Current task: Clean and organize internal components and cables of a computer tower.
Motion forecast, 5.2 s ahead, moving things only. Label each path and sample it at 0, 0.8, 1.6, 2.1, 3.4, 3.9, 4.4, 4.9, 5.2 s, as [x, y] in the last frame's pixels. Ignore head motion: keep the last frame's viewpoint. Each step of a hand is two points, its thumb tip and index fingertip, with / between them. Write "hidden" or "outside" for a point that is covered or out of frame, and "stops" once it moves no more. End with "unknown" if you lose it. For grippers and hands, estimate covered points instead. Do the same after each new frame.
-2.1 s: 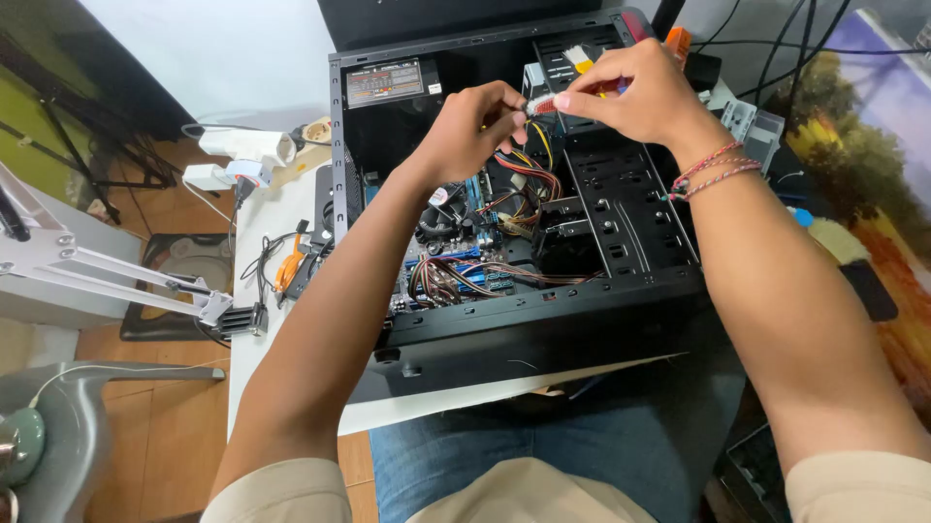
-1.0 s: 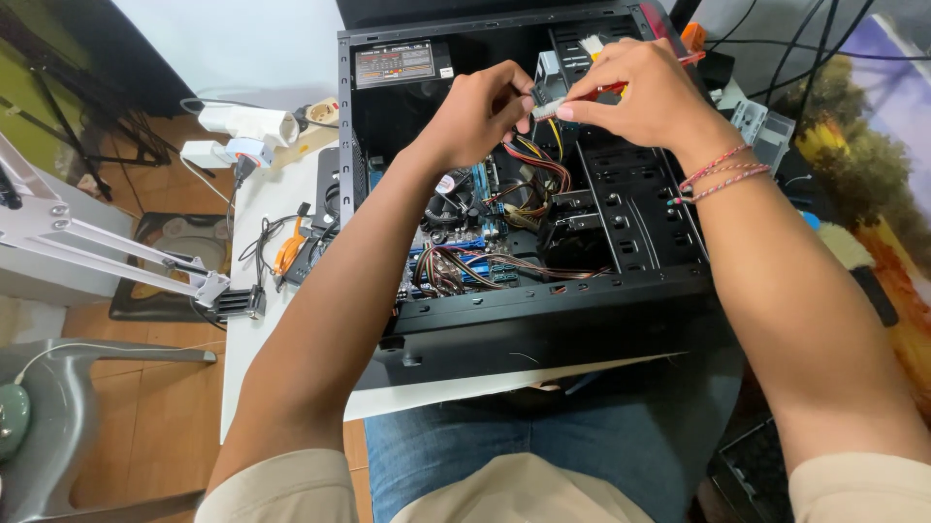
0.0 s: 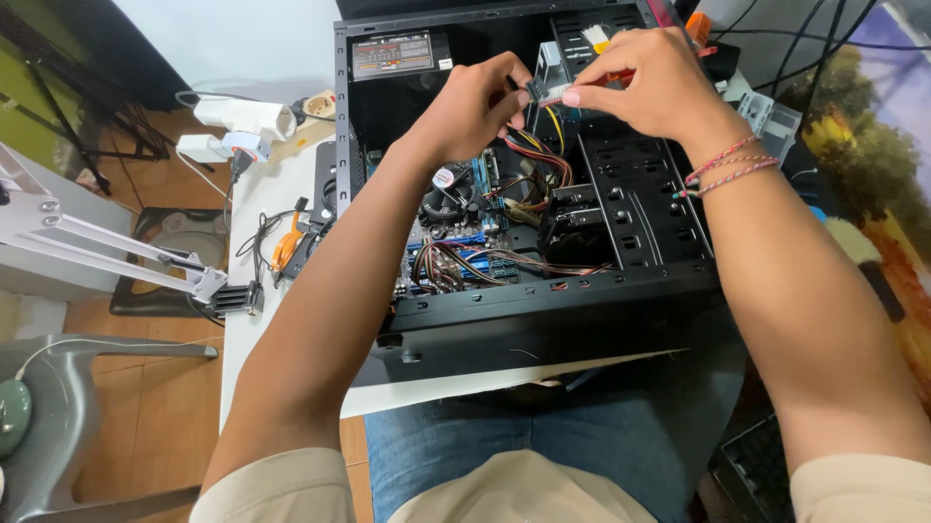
red toothbrush: [614, 78] [600, 72] [600, 80] [606, 72] [600, 63] [605, 62] [619, 48] [618, 46] [604, 56]
multicolored power cable with dark connectors: [521, 92] [522, 84] [521, 92] [524, 88] [522, 88] [521, 95] [515, 61] [517, 56] [521, 64]
left hand: [527, 98]/[525, 90] [531, 86]/[527, 85] [531, 93]/[531, 87] [522, 88]/[532, 79] [514, 99]/[527, 81] [528, 114]/[520, 87] [523, 75]/[497, 23] [522, 72]/[503, 41] [515, 50]/[510, 64]
right hand: [572, 102]/[581, 84] [566, 83]/[573, 72] [566, 93]/[568, 75] [573, 84]/[575, 66] [573, 74]/[580, 59] [578, 72]/[586, 64] [607, 58]/[598, 47] [597, 53]/[597, 46] [584, 66]/[577, 54]

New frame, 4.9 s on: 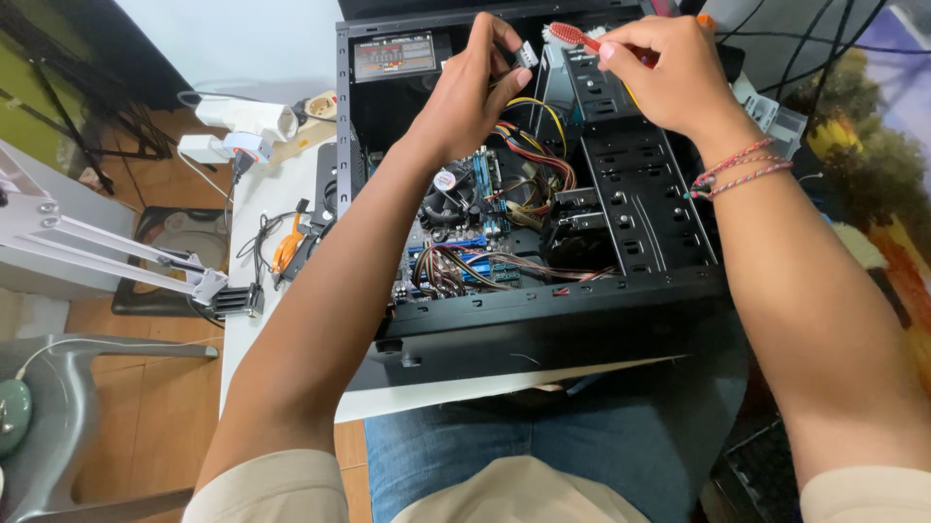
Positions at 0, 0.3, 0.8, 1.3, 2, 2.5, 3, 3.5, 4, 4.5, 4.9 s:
red toothbrush: [626, 49] [611, 59] [609, 43] [594, 35] [580, 46] [579, 46] [590, 43] [601, 24] [580, 60] [570, 47] [572, 40]
multicolored power cable with dark connectors: [524, 58] [527, 66] [533, 70] [525, 64] [509, 83] [510, 78] [513, 69] [512, 66] [493, 31] [495, 32] [500, 21]
left hand: [528, 74]/[510, 42] [522, 52]/[517, 66] [532, 54]/[530, 82] [515, 58]/[521, 81] [506, 73]/[514, 92] [503, 78]/[522, 89] [499, 70]/[513, 84] [497, 67]/[517, 73] [486, 60]/[490, 2] [498, 71]/[500, 13] [499, 71]/[499, 21]
right hand: [605, 56]/[604, 49] [591, 68]/[584, 57] [591, 52]/[580, 50] [579, 50]/[579, 40] [563, 58]/[567, 50] [572, 59]/[574, 50] [575, 57]/[581, 47] [587, 33]/[591, 24] [572, 63]/[569, 56] [560, 55]/[552, 39] [560, 46]/[558, 34]

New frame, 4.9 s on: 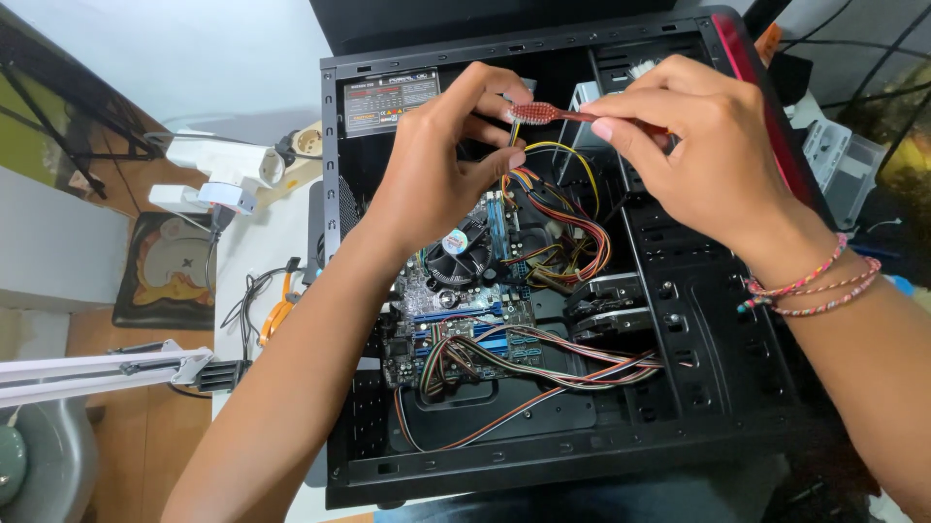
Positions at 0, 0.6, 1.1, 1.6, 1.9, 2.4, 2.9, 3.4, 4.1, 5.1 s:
red toothbrush: [617, 122] [611, 137] [608, 144] [610, 146] [610, 153] [612, 151] [614, 160] [615, 146] [617, 127] [610, 132]
left hand: [519, 156]/[519, 98] [518, 174]/[530, 94] [509, 176]/[534, 103] stops
right hand: [600, 128]/[598, 113] [607, 146]/[593, 128] [599, 156]/[586, 135] [601, 154]/[587, 137] [602, 162]/[585, 143] [609, 163]/[589, 144] [609, 175]/[586, 154] [608, 158]/[588, 137] [611, 137]/[601, 113] [618, 142]/[619, 129]

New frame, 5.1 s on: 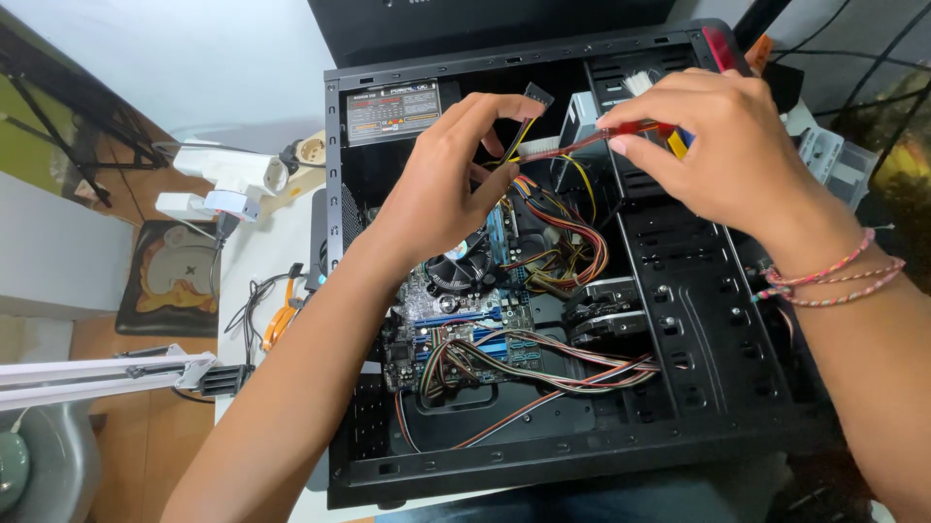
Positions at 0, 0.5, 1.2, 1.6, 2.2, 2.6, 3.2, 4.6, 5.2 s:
red toothbrush: [608, 134] [610, 119] [610, 142] [616, 125] [622, 118] [615, 129] [617, 134] [591, 151] [586, 147]
multicolored power cable with dark connectors: [535, 100] [540, 97] [543, 102] [542, 100] [544, 90] [544, 95] [544, 93] [509, 71] [505, 60]
left hand: [510, 175]/[537, 110] [516, 167]/[552, 111] [517, 184]/[550, 120] [518, 183]/[551, 114] [520, 177]/[555, 105] [516, 180]/[551, 113] [513, 179]/[553, 111] [511, 145]/[520, 123] [504, 135]/[517, 124]
right hand: [616, 144]/[617, 131] [629, 127]/[616, 106] [605, 151]/[596, 127] [619, 134]/[614, 111] [626, 124]/[625, 99] [614, 139]/[615, 120] [605, 150]/[609, 131] [588, 161]/[583, 149] [592, 154]/[575, 146]

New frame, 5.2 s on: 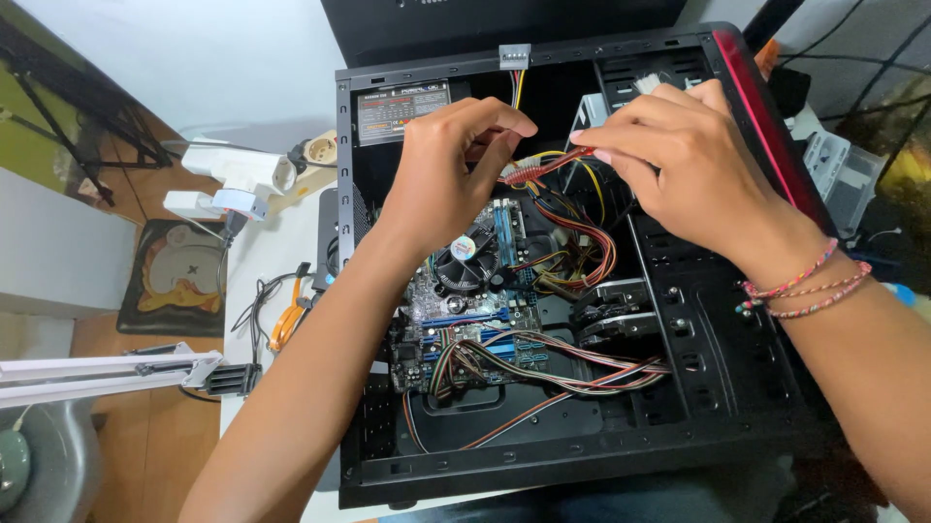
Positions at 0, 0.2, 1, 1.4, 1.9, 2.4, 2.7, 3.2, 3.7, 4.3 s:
red toothbrush: [594, 150] [594, 152] [610, 157] [595, 171] [600, 167] [594, 189] [592, 191] [597, 174] [591, 192] [588, 156]
multicolored power cable with dark connectors: [515, 64] [523, 66] [529, 66] [514, 57] [516, 63] [515, 64] [511, 64] [505, 56] [507, 60] [486, 48]
left hand: [513, 137]/[526, 126] [514, 139]/[527, 128] [509, 135]/[526, 124] [497, 170]/[528, 115] [505, 168]/[528, 114] [506, 167]/[530, 114] [505, 167]/[529, 114] [507, 163]/[525, 110] [505, 164]/[526, 113] [494, 150]/[510, 96]
right hand: [599, 157]/[583, 149] [601, 156]/[585, 151] [611, 161]/[602, 149] [594, 180]/[572, 160] [606, 175]/[589, 158] [599, 193]/[580, 181] [596, 194]/[577, 184] [604, 176]/[584, 164] [593, 193]/[581, 187] [600, 160]/[582, 150]

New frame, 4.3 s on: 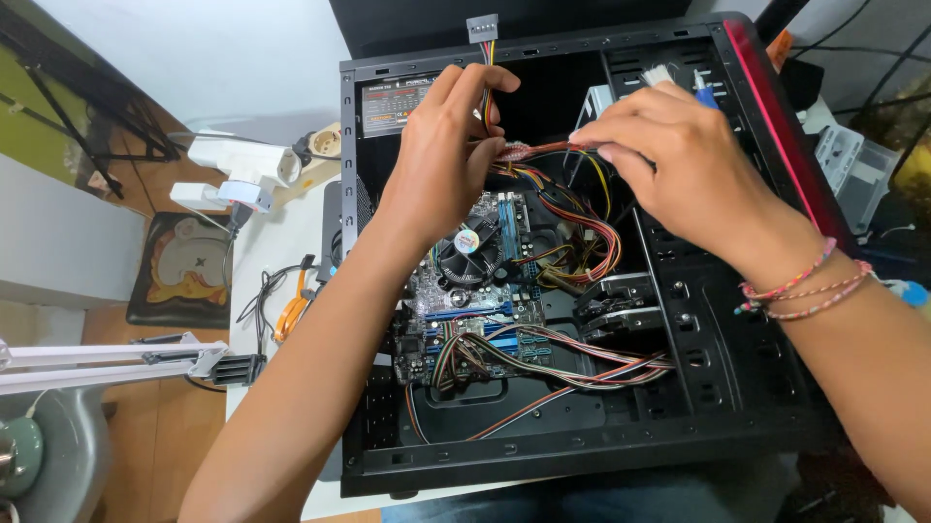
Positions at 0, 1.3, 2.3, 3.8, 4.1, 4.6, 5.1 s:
red toothbrush: [588, 145] [581, 162] [575, 179] [652, 117] [656, 135] stops
yellow paintbrush: [660, 78] [660, 78] [660, 78] [660, 78] [682, 89] [676, 94] [612, 127]
multicolored power cable with dark connectors: [483, 35] [473, 29] [480, 30] [575, 152] [576, 169] [556, 160] [532, 168]
left hand: [492, 140]/[507, 85] [487, 135]/[502, 80] [491, 137]/[509, 81] [549, 169]/[549, 126] [553, 188]/[547, 174] [538, 190]/[542, 169] [522, 194]/[524, 182]
right hand: [600, 150]/[582, 139] [589, 179]/[568, 158] [585, 194]/[574, 184] [649, 140]/[665, 131] [672, 112]/[695, 97] [683, 110]/[705, 112] [599, 129]/[611, 117]

